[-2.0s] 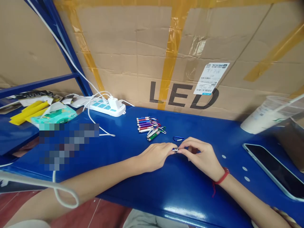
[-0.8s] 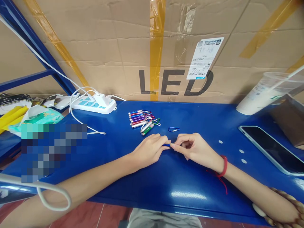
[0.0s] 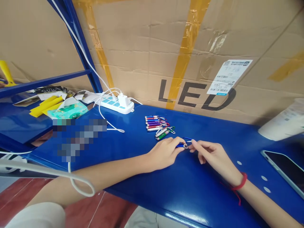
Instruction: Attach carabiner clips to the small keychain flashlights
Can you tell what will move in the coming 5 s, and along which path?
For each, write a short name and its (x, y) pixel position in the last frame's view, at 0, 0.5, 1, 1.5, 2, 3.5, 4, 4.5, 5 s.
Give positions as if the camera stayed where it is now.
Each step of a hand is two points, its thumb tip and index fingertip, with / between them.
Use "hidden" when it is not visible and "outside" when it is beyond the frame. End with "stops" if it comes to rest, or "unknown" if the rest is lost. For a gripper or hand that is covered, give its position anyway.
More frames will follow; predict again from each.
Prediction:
blue keychain flashlight: (181, 146) (178, 142) (173, 138) (176, 140) (177, 144) (179, 150) (176, 145) stops
blue carabiner clip: (188, 140) (188, 140) (191, 143) (188, 150) (187, 152) (187, 146) (186, 143) (187, 143) (190, 141)
left hand: (183, 148)/(186, 146) (181, 144)/(186, 140) (177, 141)/(180, 136) (185, 144)/(180, 145) (185, 144)/(179, 150) (182, 151)/(178, 155) (182, 147)/(177, 153) (182, 148)/(176, 151) (190, 146)/(189, 147)
right hand: (191, 141)/(190, 151) (190, 144)/(188, 137) (190, 146)/(187, 144) (188, 150)/(184, 143) (190, 154)/(183, 146) (192, 149)/(188, 146) (191, 148)/(185, 145) (193, 148)/(186, 145) (196, 146)/(189, 144)

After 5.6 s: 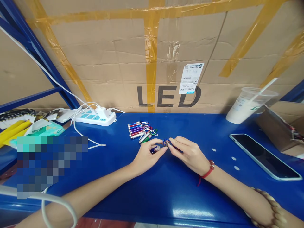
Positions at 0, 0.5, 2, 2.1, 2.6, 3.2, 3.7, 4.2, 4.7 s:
blue keychain flashlight: (156, 149) (156, 151) (157, 147) (158, 146) (159, 150) (157, 148) (162, 144) (165, 150) (167, 154)
left hand: (167, 147)/(167, 146) (167, 149)/(167, 148) (167, 146)/(169, 146) (167, 146)/(168, 146) (168, 150)/(165, 150) (167, 149)/(165, 148) (166, 147)/(169, 146) (166, 151)/(170, 157) (166, 156)/(170, 157)
right hand: (170, 146)/(165, 143) (169, 146)/(166, 143) (170, 144)/(170, 146) (170, 144)/(170, 146) (168, 146)/(168, 147) (167, 148)/(166, 148) (171, 143)/(170, 144) (170, 149)/(172, 152) (171, 154)/(174, 164)

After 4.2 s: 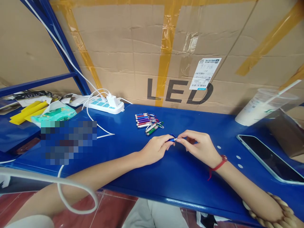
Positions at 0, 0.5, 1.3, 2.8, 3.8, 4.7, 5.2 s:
left hand: (172, 140)/(175, 146) (171, 146)/(175, 147) (171, 146)/(172, 148) (171, 145)/(173, 146) (170, 139)/(176, 139) (170, 142)/(171, 144) (171, 142)/(176, 140)
right hand: (177, 138)/(178, 142) (177, 144)/(179, 154) (173, 144)/(176, 156) (173, 141)/(178, 153) (178, 137)/(176, 139) (177, 139)/(176, 143) (173, 139)/(176, 146)

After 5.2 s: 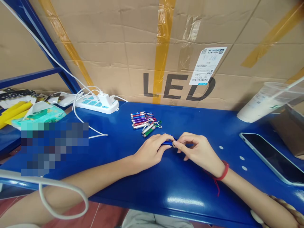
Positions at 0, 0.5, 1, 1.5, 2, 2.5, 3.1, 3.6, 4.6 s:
blue keychain flashlight: (168, 143) (165, 138) (162, 138) (165, 144) (166, 150) (166, 150) (167, 149) (171, 153) (171, 148)
left hand: (169, 145)/(175, 142) (168, 139)/(172, 136) (168, 138)/(172, 135) (171, 145)/(168, 146) (170, 151)/(169, 153) (169, 152)/(168, 154) (170, 150)/(174, 146) (172, 155)/(179, 154) (178, 150)/(180, 149)
right hand: (172, 143)/(175, 150) (172, 137)/(172, 137) (176, 138)/(172, 136) (172, 143)/(173, 136) (172, 152)/(173, 142) (170, 149)/(177, 143) (171, 148)/(172, 138) (177, 147)/(167, 138) (178, 151)/(176, 147)

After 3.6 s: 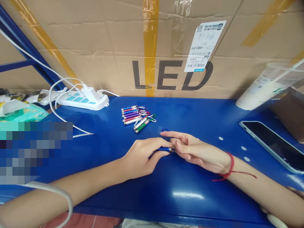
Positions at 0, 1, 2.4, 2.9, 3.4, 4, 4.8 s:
blue keychain flashlight: (165, 149) (164, 144) (161, 163) (161, 162) (172, 154) (166, 160) (169, 158)
left hand: (167, 151)/(174, 149) (172, 145)/(176, 144) (140, 169)/(177, 167) (160, 181)/(177, 175) (180, 155)/(183, 163) (169, 163)/(168, 166) (163, 156)/(166, 166)
right hand: (171, 142)/(160, 133) (172, 146)/(170, 142) (168, 160)/(174, 155) (167, 160)/(174, 157) (172, 154)/(176, 151) (175, 163)/(176, 167) (170, 163)/(174, 166)

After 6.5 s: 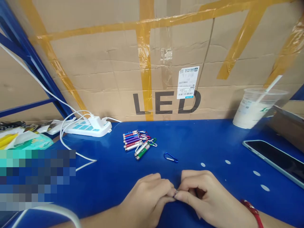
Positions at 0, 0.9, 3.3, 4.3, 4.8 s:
blue keychain flashlight: (172, 194) (165, 182) (168, 188) (167, 184) (166, 184)
left hand: (168, 189)/(171, 205) (170, 185)/(178, 181) (176, 194)/(166, 190) unknown
right hand: (169, 191)/(182, 208) (170, 183)/(186, 194) (170, 193)/(179, 189) (170, 188)/(177, 184) (169, 187)/(177, 183)

